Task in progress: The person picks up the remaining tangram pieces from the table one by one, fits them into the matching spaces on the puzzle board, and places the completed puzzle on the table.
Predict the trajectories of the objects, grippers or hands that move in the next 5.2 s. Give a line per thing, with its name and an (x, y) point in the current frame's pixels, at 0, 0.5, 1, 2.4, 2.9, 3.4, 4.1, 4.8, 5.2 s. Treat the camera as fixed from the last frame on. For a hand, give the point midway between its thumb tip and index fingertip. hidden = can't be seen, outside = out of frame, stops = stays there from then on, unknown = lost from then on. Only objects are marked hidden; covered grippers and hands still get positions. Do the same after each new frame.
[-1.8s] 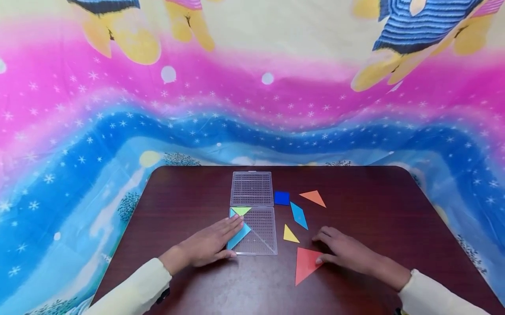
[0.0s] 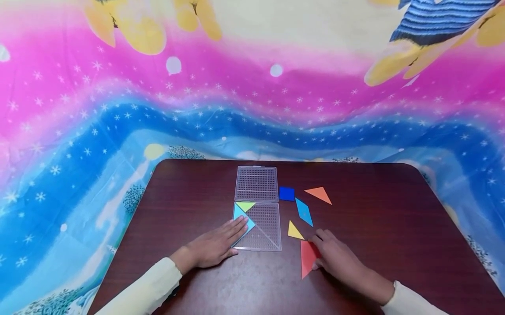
large red triangle tangram piece: (311, 256) (315, 254) (317, 243) (299, 222) (295, 219) (289, 218) (282, 219) (276, 223) (271, 227)
right hand: (312, 254) (317, 251) (322, 240) (306, 218) (301, 213) (295, 210) (289, 212) (281, 214) (275, 219)

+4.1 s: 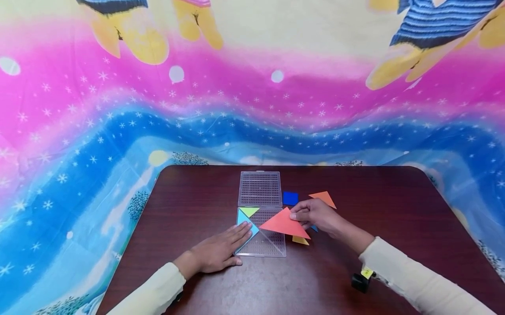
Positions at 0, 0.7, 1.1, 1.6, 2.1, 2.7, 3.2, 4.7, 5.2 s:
large red triangle tangram piece: (286, 224) (279, 228) (274, 232) (267, 237) (265, 242) (260, 245) stops
right hand: (293, 216) (284, 219) (279, 224) (272, 228) (269, 233) (265, 236) stops

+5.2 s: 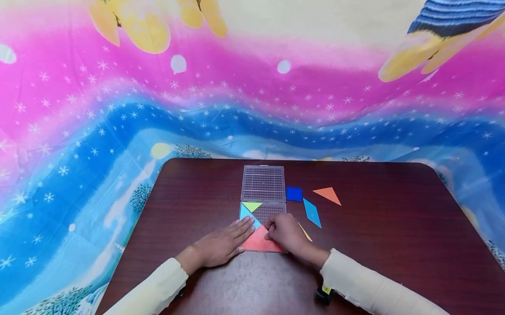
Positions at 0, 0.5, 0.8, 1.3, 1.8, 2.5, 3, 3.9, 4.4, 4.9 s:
light blue parallelogram tangram piece: (312, 213) (312, 213) (312, 213) (312, 213) (312, 213) (312, 213) (312, 212) (312, 209) (313, 207) (294, 209)
right hand: (267, 235) (265, 235) (265, 235) (266, 234) (278, 230) (327, 192) (312, 209) (314, 210) (314, 202) (297, 203)

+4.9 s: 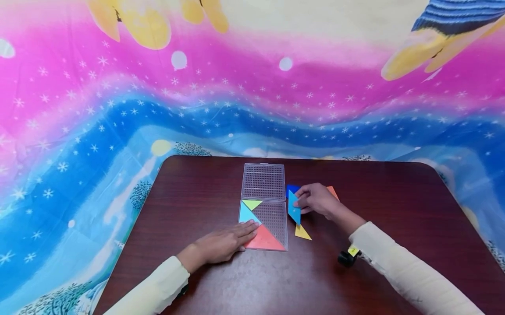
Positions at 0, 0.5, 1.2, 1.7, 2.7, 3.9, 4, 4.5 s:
light blue parallelogram tangram piece: (294, 207) (284, 212) (278, 215) (279, 217) (278, 227) stops
right hand: (297, 202) (285, 204) (279, 207) (277, 206) (276, 215) stops

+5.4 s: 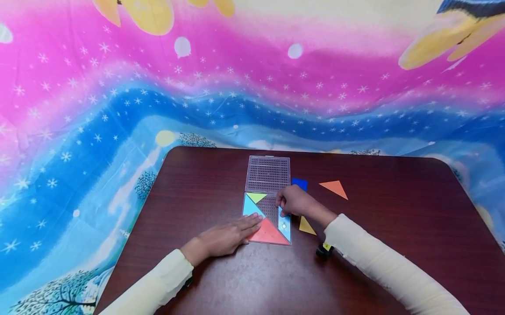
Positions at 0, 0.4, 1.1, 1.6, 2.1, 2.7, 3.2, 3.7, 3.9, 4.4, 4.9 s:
dark blue square tangram piece: (301, 185) (301, 185) (301, 185) (297, 185) (297, 184) (302, 184) (305, 176) (299, 174) (295, 175) (289, 175) (283, 177)
right hand: (281, 212) (280, 211) (282, 209) (297, 185) (299, 183) (302, 178) (308, 170) (305, 168) (302, 168) (296, 169) (291, 170)

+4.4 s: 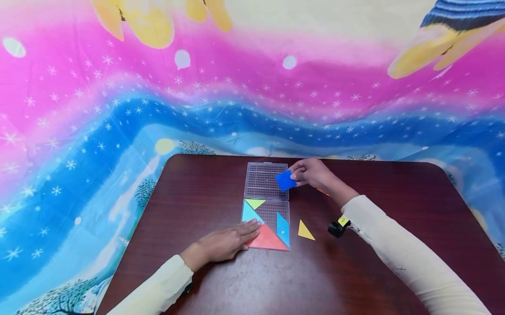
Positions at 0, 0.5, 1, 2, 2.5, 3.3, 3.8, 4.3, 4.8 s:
dark blue square tangram piece: (286, 180) (280, 181) (277, 181) (269, 187) (267, 193) (267, 205) (267, 210) stops
right hand: (293, 174) (288, 175) (285, 174) (276, 180) (273, 186) (271, 198) (271, 203) stops

